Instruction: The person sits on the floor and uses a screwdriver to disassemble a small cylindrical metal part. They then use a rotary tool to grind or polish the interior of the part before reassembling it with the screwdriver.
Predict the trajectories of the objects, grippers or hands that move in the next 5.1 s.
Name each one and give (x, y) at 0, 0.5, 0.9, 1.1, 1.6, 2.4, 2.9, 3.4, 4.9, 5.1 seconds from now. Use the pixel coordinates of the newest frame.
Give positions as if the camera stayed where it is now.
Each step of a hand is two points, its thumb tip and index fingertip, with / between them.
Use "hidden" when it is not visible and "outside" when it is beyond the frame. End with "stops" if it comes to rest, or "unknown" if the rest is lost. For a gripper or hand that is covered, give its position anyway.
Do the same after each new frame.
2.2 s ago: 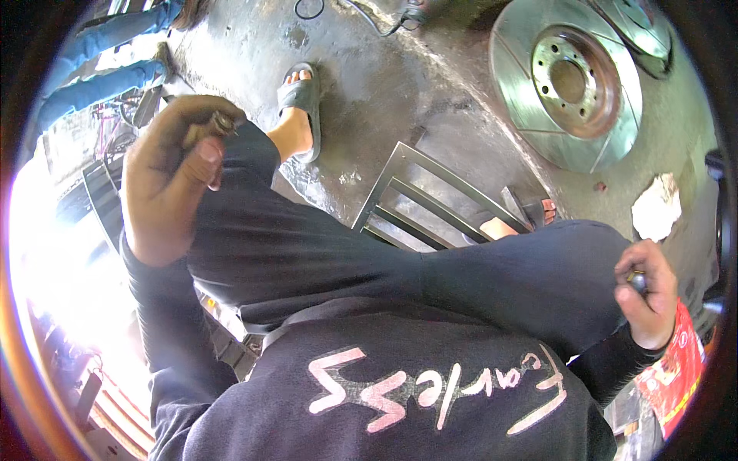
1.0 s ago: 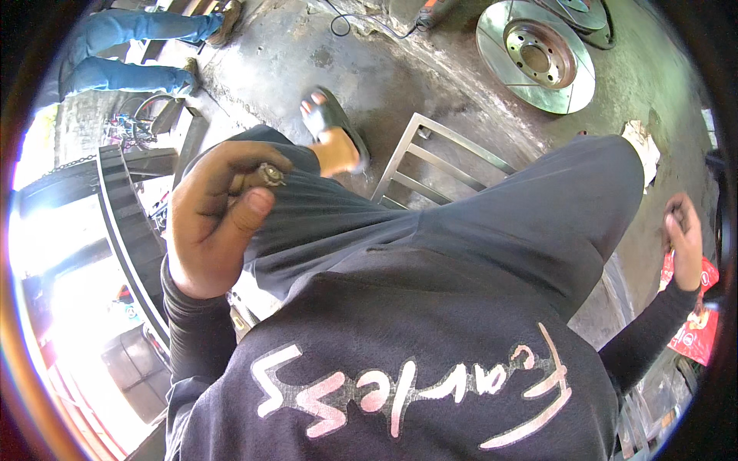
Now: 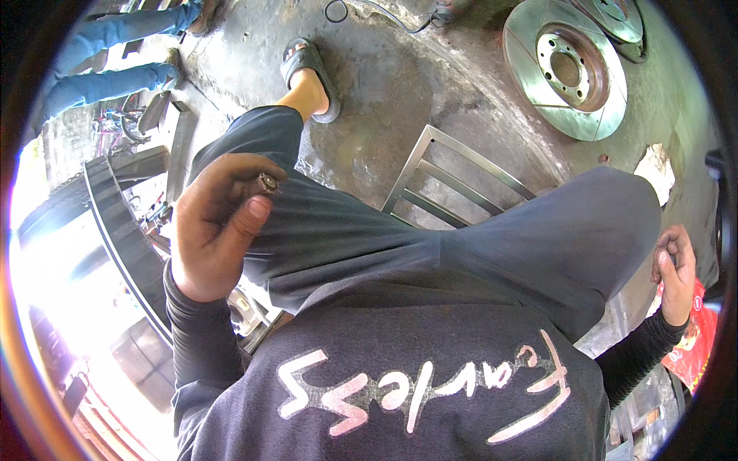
yellow and black stubby screwdriver: hidden hidden hidden hidden (670, 298) (708, 169) (710, 149) (701, 144) (693, 143) (691, 141)
sanding drum mandrel with metal shank: (269, 182) (313, 271) (359, 322) (417, 338) (561, 214) (659, 147) (649, 132) (648, 132) (635, 126) (635, 126)
small reddish sanding sleeve: (266, 183) (310, 273) (356, 324) (413, 340) (567, 246) (658, 148) (648, 131) (647, 131) (634, 126) (634, 125)
left hand: (271, 198)/(269, 170) (325, 297)/(308, 249) (375, 353)/(354, 295) (432, 367)/(407, 307) (558, 249)/(555, 202) (664, 129)/(654, 163) (651, 106)/(645, 147) (651, 112)/(644, 146) (648, 119)/(628, 130) (647, 117)/(628, 131)
right hand: (662, 254)/(662, 235) (654, 286)/(656, 271) (644, 305)/(647, 291) (642, 313)/(646, 300) (663, 304)/(669, 275) unknown

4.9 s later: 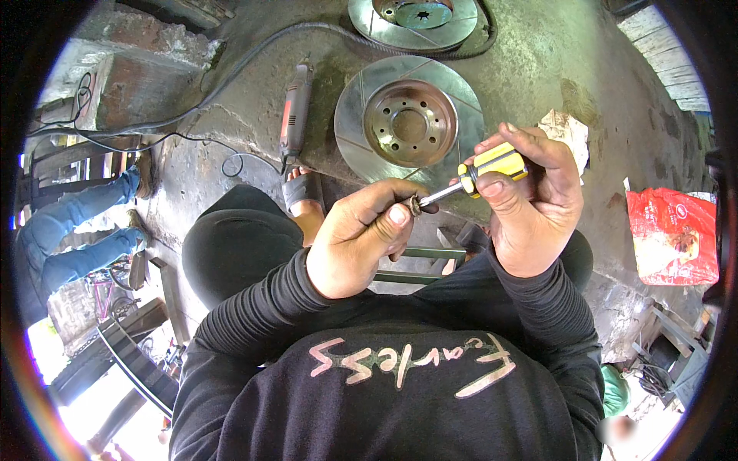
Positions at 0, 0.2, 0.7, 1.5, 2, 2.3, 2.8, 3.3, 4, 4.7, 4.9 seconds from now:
yellow and black stubby screwdriver: (484, 172) (483, 170) (476, 168) (529, 167) (454, 205) (456, 202) (460, 199) (466, 199) (484, 201) (508, 165) (507, 168)
sanding drum mandrel with metal shank: (414, 205) (413, 205) (407, 200) (421, 202) (409, 178) (412, 182) (419, 183) (429, 195) (424, 205) (438, 203) (438, 202)
small reddish sanding sleeve: (412, 206) (411, 206) (405, 202) (417, 203) (407, 179) (411, 182) (419, 181) (427, 195) (423, 208) (433, 206) (433, 204)
left hand: (409, 201)/(423, 202) (406, 202)/(423, 203) (393, 193)/(421, 199) (415, 202)/(435, 198) (394, 178)/(422, 175) (404, 193)/(417, 182) (406, 202)/(407, 203) (408, 211)/(406, 207) (411, 219)/(403, 218) (424, 210)/(429, 222) (425, 208)/(430, 220)
right hand: (476, 184)/(506, 128) (475, 182)/(505, 127) (480, 187)/(503, 133) (513, 167)/(516, 142) (423, 195)/(430, 181) (433, 189)/(435, 176) (437, 182)/(442, 169) (428, 225)/(415, 171) (436, 222)/(436, 199) (541, 172)/(532, 115) (542, 175)/(527, 122)

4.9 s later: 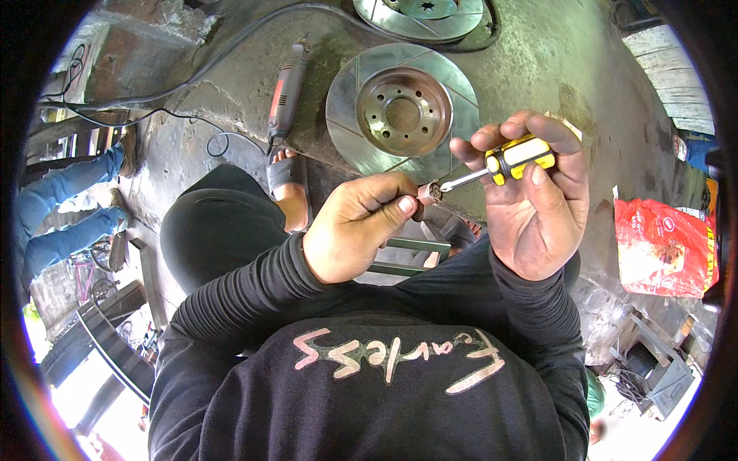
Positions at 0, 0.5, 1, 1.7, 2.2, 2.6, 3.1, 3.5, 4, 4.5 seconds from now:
yellow and black stubby screwdriver: (511, 161) (504, 160) (501, 164) (495, 166) (495, 161) (494, 158) (491, 152) (489, 146) stops
sanding drum mandrel with metal shank: (432, 191) (425, 185) (417, 183) (412, 181) (413, 180) (415, 180) (414, 180) (407, 172) (411, 176) (412, 177)
small reddish sanding sleeve: (427, 194) (419, 187) (411, 184) (407, 183) (407, 182) (408, 183) (408, 182) (401, 174) (405, 178) (406, 179)
left hand: (418, 196)/(422, 210) (407, 192)/(411, 203) (390, 194)/(400, 190) (385, 187)/(393, 193) (385, 187)/(393, 192) (388, 193)/(393, 192) (388, 193)/(396, 191) (382, 190)/(392, 185) stops
right hand: (546, 172)/(536, 116) (512, 166)/(523, 110) (508, 166)/(529, 123) (512, 190)/(525, 143) (530, 169)/(515, 131) (531, 166)/(521, 128) (536, 172)/(529, 127) (541, 164)/(523, 118) (531, 153)/(527, 101) (529, 153)/(524, 100)

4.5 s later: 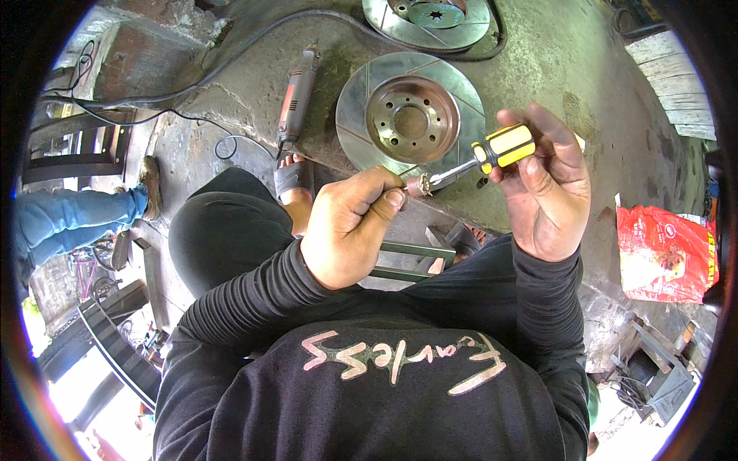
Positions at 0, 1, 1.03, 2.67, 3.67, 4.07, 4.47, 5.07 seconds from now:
yellow and black stubby screwdriver: (496, 151) (469, 207) (469, 209) (473, 226) (478, 233) (476, 230) hidden hidden
sanding drum mandrel with metal shank: (422, 183) (436, 206) (436, 209) (442, 215) (441, 220) (443, 217) (449, 234) (436, 225)
small reddish sanding sleeve: (416, 186) (433, 208) (433, 210) (438, 215) (438, 220) (440, 217) (446, 234) (439, 228)
left hand: (397, 197)/(400, 196) (411, 215)/(410, 214) (411, 217)/(410, 216) (410, 213)/(410, 218) (413, 220)/(408, 217) (412, 221)/(407, 218) (411, 236)/(408, 229) (401, 232)/(397, 228)
right hand: (536, 162)/(531, 111) (432, 229)/(427, 195) (433, 229)/(429, 198) (463, 207)/(432, 195) (452, 217)/(438, 203) (457, 216)/(432, 197) (456, 237)/(435, 212) (452, 226)/(436, 207)

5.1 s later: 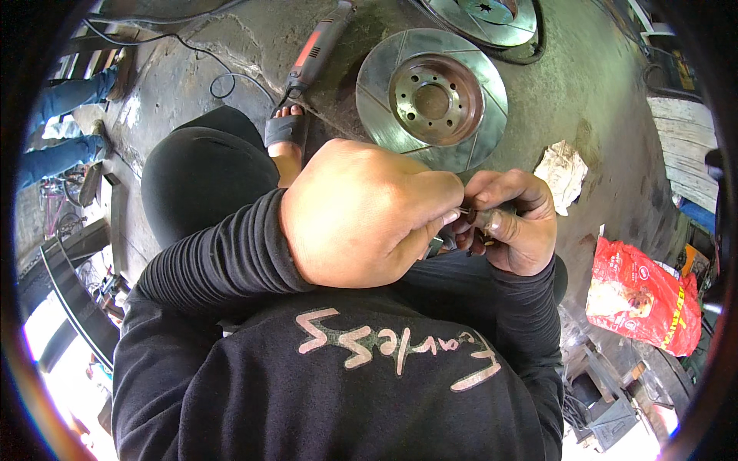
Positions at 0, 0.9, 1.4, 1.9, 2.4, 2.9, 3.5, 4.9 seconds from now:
yellow and black stubby screwdriver: hidden (511, 216) (506, 221) (506, 221) (522, 214) (555, 199) (582, 211) (593, 217)
sanding drum mandrel with metal shank: (475, 216) (472, 208) (466, 207) (466, 203) (474, 194) (515, 179) (580, 165) (587, 176)
small reddish sanding sleeve: (477, 219) (468, 209) (464, 207) (464, 203) (464, 193) (442, 144) hidden (477, 193)
small reddish sanding sleeve: hidden hidden hidden hidden hidden hidden (494, 182) (524, 143)
left hand: (434, 215)/(432, 209) (437, 219)/(435, 209) (433, 209)/(433, 205) (440, 209)/(431, 206) (446, 198)/(444, 186) (439, 159)/(429, 133) (466, 181)/(449, 164) (528, 137)/(525, 149)
right hand: (493, 221)/(477, 196) (468, 226)/(480, 190) (462, 220)/(471, 192) (458, 217)/(471, 182) (479, 207)/(489, 182) (519, 191)/(530, 169) (585, 176)/(588, 161) (590, 187)/(594, 173)

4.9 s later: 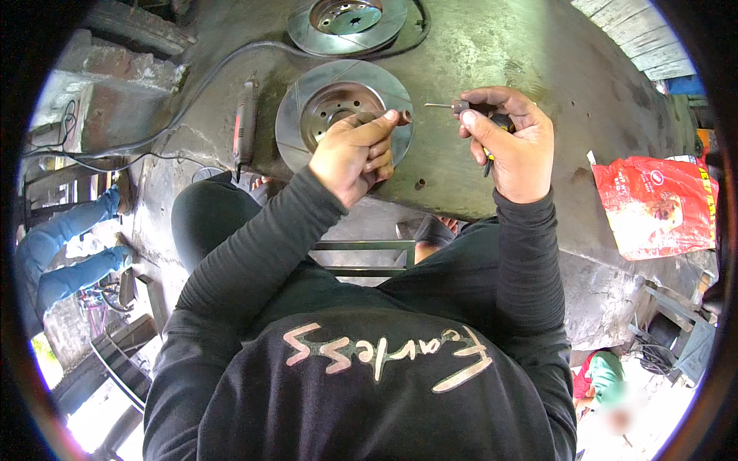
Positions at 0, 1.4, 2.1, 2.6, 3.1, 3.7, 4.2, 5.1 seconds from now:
yellow and black stubby screwdriver: (494, 141) (382, 165) (413, 142) (396, 155) (408, 147) (386, 164) (384, 167) (391, 183)
sanding drum mandrel with metal shank: (457, 106) (342, 166) (378, 137) (364, 158) (375, 150) (348, 168) (347, 169) (345, 173)
small reddish sanding sleeve: (404, 118) (347, 167) (336, 158) (339, 163) (340, 167) (351, 172) stops
left hand: (392, 111)/(399, 123) (323, 174)/(331, 164) (323, 167)/(316, 153) (325, 177)/(317, 157) (330, 176)/(321, 160) (337, 185)/(327, 167) (336, 182)/(328, 161) (339, 180)/(339, 170)
right hand: (465, 115)/(465, 98) (353, 173)/(346, 154) (386, 151)/(384, 125) (372, 163)/(365, 146) (383, 158)/(378, 135) (361, 174)/(349, 156) (359, 179)/(350, 158) (362, 181)/(352, 170)

